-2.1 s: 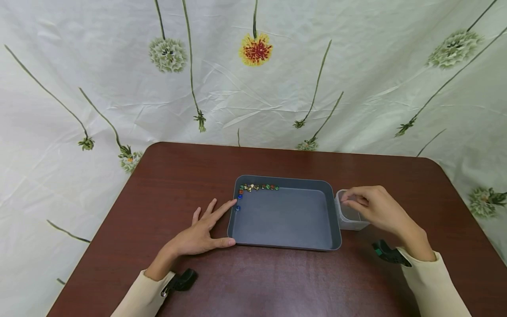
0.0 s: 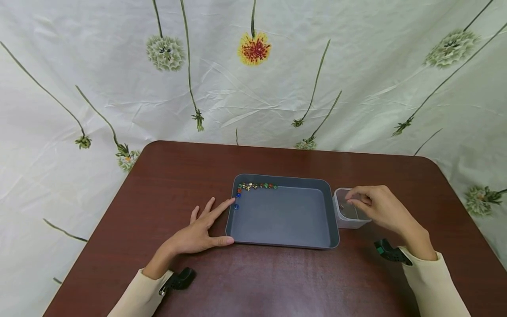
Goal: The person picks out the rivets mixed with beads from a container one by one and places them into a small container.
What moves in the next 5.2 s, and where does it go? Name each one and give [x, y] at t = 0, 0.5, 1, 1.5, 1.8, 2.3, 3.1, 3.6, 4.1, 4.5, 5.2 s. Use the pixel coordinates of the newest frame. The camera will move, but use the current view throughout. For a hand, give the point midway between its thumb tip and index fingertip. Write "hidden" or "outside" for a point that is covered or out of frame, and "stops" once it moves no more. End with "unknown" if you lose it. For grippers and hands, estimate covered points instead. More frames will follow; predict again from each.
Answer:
right hand: [338, 203] [332, 205] [328, 203] [316, 203] [309, 203] [301, 201] [282, 191] [269, 189] [256, 187] [249, 188] [244, 189]

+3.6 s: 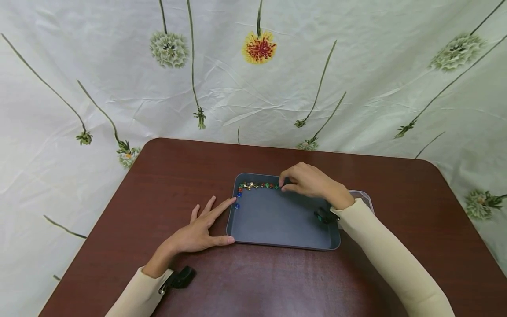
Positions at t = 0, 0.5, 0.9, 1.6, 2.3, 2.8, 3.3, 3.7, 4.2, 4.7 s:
small metal rivet: hidden hidden hidden [255, 187] [255, 187] [256, 187] [257, 188] [259, 187] [265, 185] [273, 185]
right hand: [271, 189] [258, 187] [251, 188] [245, 189] [245, 188] [245, 188] [246, 189] [248, 188] [255, 185] [263, 186]

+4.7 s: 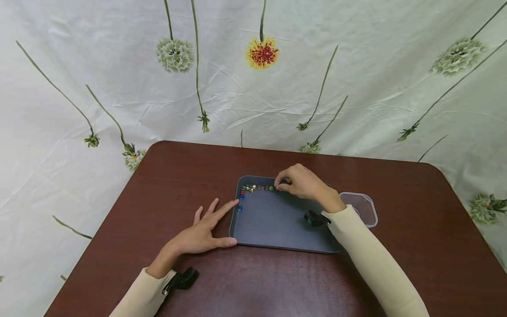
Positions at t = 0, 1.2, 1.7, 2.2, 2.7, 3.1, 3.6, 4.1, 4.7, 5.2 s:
small metal rivet: [276, 187] [300, 190] [320, 195] [329, 196] [345, 196] [348, 196] [348, 195] hidden hidden hidden
right hand: [265, 188] [290, 190] [310, 196] [320, 197] [336, 197] [339, 197] [340, 197] [336, 198] [326, 201] [314, 206]

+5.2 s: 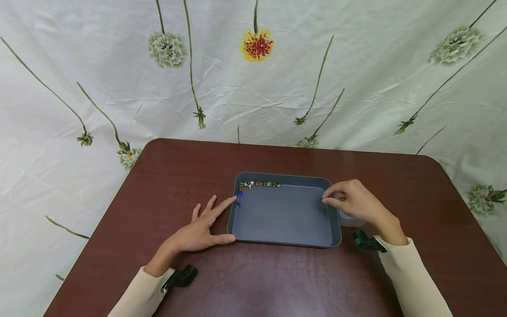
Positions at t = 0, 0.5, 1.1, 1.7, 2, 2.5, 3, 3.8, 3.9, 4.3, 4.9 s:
right hand: [312, 202] [308, 204] [304, 205] [294, 205] [288, 202] [274, 197] [257, 190] [240, 186] stops

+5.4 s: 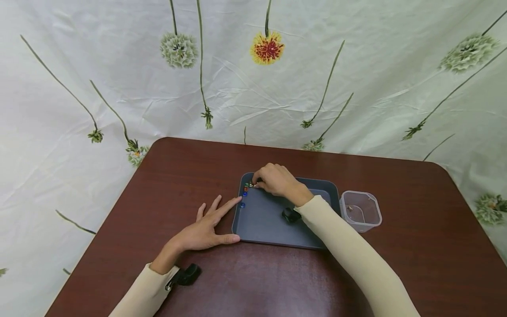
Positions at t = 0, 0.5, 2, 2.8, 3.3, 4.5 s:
small metal rivet: [254, 186] [257, 187] [266, 185] [277, 183] [287, 187] [325, 189]
right hand: [244, 185] [246, 187] [255, 184] [267, 184] [277, 187] [315, 190]

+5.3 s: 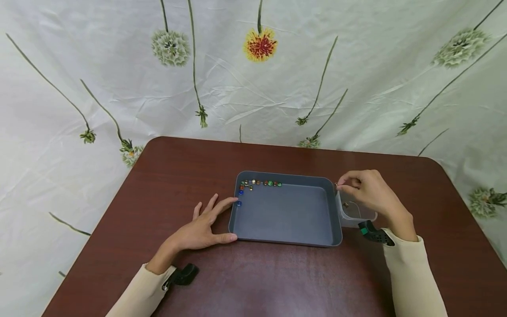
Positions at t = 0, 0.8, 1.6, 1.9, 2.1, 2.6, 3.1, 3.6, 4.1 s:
small metal rivet: [337, 187] [344, 189] [344, 190] [344, 192] [343, 203] hidden hidden hidden hidden
right hand: [327, 189] [335, 191] [335, 191] [335, 191] [334, 191] [329, 191] [315, 191] [301, 190] [289, 191]

